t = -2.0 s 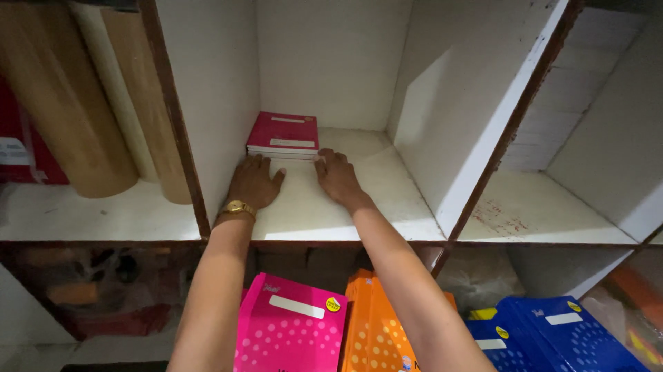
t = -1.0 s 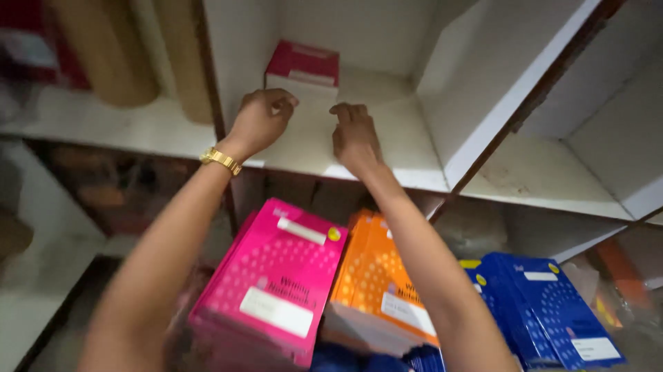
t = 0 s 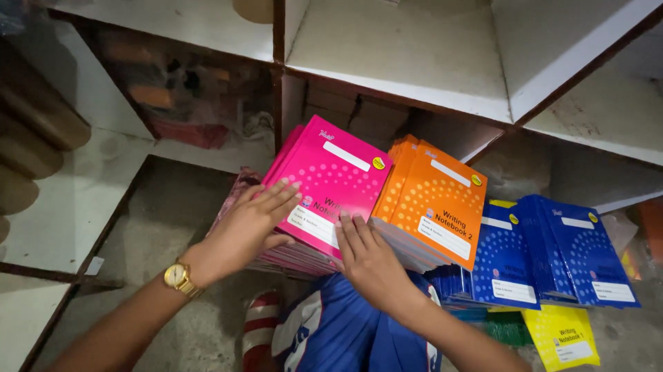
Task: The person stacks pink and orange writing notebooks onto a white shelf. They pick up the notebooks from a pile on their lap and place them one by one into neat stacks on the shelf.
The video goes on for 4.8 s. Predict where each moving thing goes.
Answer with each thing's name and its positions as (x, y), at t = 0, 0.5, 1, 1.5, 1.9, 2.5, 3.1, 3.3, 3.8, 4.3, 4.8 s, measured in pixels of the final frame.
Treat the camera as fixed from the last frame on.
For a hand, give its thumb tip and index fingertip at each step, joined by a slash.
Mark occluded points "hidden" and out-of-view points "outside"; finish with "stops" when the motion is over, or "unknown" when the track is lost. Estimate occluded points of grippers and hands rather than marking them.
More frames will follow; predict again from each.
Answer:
pink writing notebook: (329, 188) (326, 196) (388, 165) outside outside outside outside outside outside stops
left hand: (288, 243)/(299, 196) (273, 250)/(290, 218) (314, 217)/(326, 174) outside outside outside outside outside outside outside (388, 5)/outside
right hand: (337, 262)/(341, 225) (355, 274)/(340, 241) (441, 250)/(433, 219) (471, 13)/outside outside (426, 1)/outside (421, 8)/outside (420, 11)/outside (416, 4)/outside outside (426, 43)/(417, 30)

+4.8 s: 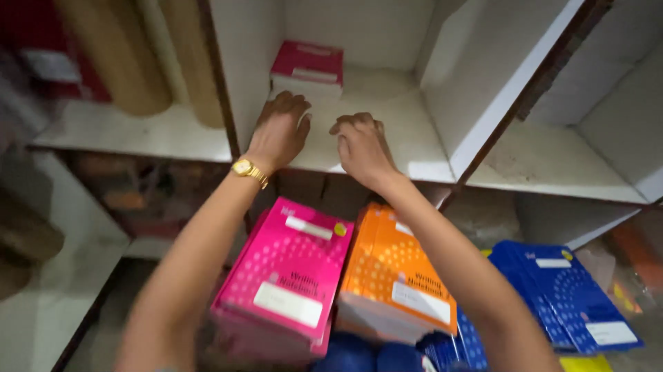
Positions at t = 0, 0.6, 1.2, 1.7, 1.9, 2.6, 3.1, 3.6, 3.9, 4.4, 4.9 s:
pink writing notebook: (295, 263) (295, 263) (290, 265) (288, 274) (283, 288) (338, 76) (309, 74) (303, 67) (308, 61) (308, 57) (303, 63)
left hand: (307, 118)/(307, 106) (267, 311)/(263, 267) (245, 328)/(259, 286) (232, 332)/(256, 299) (226, 345)/(245, 320) (291, 115)/(307, 92) (285, 107)/(288, 102) (297, 107)/(295, 95) (303, 106)/(293, 91) (305, 104)/(290, 91) (304, 104)/(291, 102)
right hand: (343, 141)/(334, 132) (290, 336)/(303, 285) (303, 335)/(302, 301) (310, 344)/(302, 310) (331, 343)/(310, 323) (380, 120)/(360, 102) (346, 98)/(336, 84) (342, 107)/(335, 92) (335, 114)/(334, 89) (332, 112)/(335, 84) (328, 103)/(337, 79)

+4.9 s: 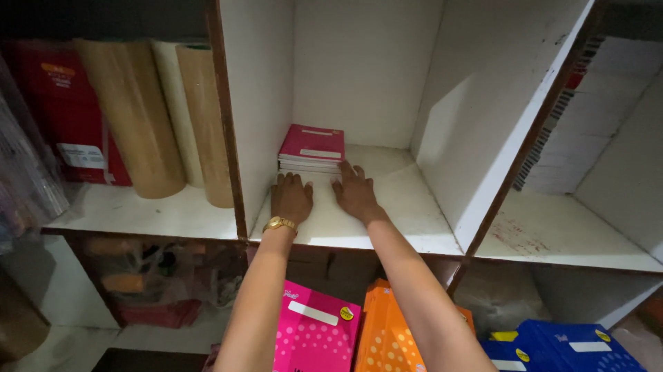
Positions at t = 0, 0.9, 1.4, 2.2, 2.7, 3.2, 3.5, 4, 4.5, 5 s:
pink writing notebook: (312, 339) (312, 339) (312, 339) outside outside (345, 203) (326, 166) (313, 154) (314, 149) (315, 146)
left hand: (310, 183)/(298, 181) (303, 252)/(301, 254) outside outside outside (295, 248)/(317, 222) (296, 191)/(305, 176) (291, 182)/(294, 176) (300, 183)/(298, 175) (304, 182)/(295, 167)
right hand: (333, 182)/(341, 160) (347, 274)/(343, 264) outside outside outside (392, 257)/(396, 244) (362, 188)/(362, 180) (341, 171)/(343, 171) (348, 184)/(342, 167) (348, 188)/(340, 168)

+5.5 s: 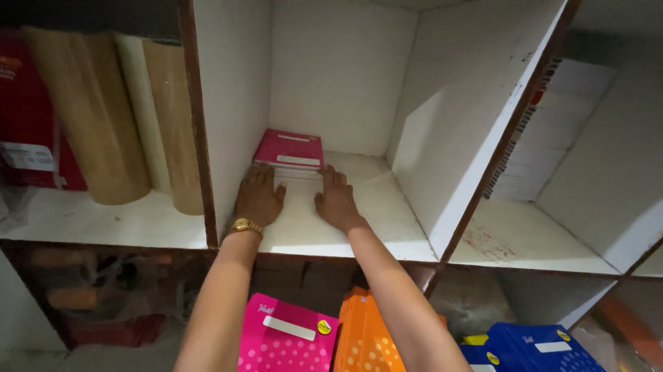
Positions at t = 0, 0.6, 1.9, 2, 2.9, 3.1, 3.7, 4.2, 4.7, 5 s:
pink writing notebook: (285, 348) (285, 348) (285, 348) (285, 348) (285, 348) outside outside (288, 359) (315, 176) (296, 168)
left hand: (283, 183)/(269, 165) (284, 184)/(270, 170) (280, 267)/(280, 249) (265, 304)/(264, 285) outside outside outside outside (277, 220)/(292, 196) (266, 194)/(276, 176)
right hand: (318, 198)/(319, 167) (313, 187)/(322, 164) (321, 263)/(315, 253) (312, 313)/(307, 301) outside outside outside outside (370, 222)/(345, 199) (340, 193)/(319, 174)

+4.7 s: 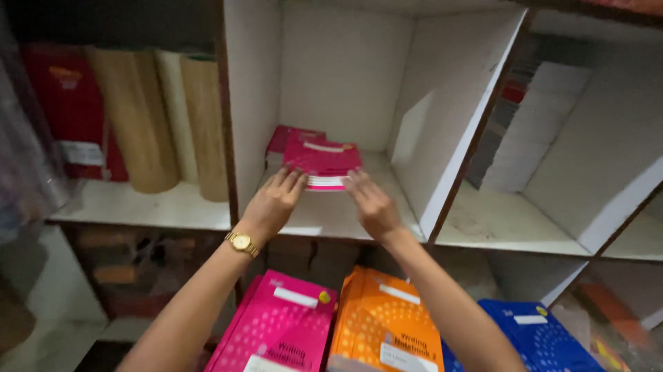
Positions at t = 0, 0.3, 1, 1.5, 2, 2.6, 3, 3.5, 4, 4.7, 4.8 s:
pink writing notebook: (322, 161) (306, 156) (303, 142) (304, 144) (303, 142) stops
left hand: (291, 195)/(304, 175) (281, 177)/(289, 162) (283, 164)/(287, 153) (289, 164)/(288, 162) (288, 166)/(285, 160) (294, 168)/(286, 154) (295, 169)/(286, 154) (295, 168)/(285, 155) (288, 170)/(287, 160) (253, 324)/(256, 307) (251, 353)/(253, 323)
right hand: (367, 197)/(346, 177) (343, 177)/(326, 160) (335, 170)/(331, 151) (333, 175)/(328, 166) (331, 179)/(327, 160) (329, 183)/(323, 158) (330, 180)/(324, 159) (331, 179)/(324, 156) (329, 184)/(323, 165) (290, 352)/(290, 328) outside/(291, 335)

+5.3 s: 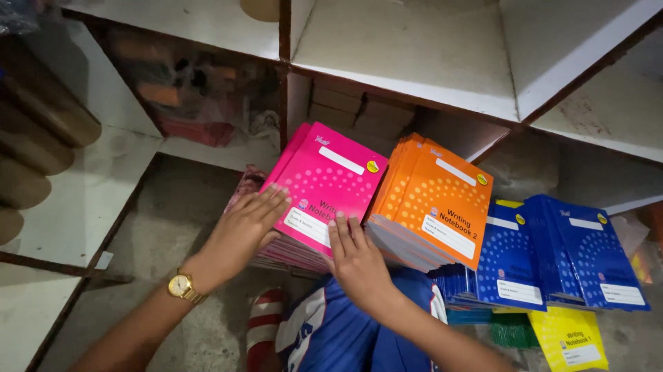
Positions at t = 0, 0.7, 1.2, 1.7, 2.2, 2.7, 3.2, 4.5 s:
pink writing notebook: (326, 190) (318, 198) (341, 181) outside outside outside outside outside
left hand: (275, 237)/(288, 202) (257, 245)/(278, 216) (293, 249)/(314, 210) outside outside outside outside outside
right hand: (327, 257)/(335, 224) (331, 268)/(330, 239) (411, 265)/(407, 236) (487, 20)/outside outside outside outside outside

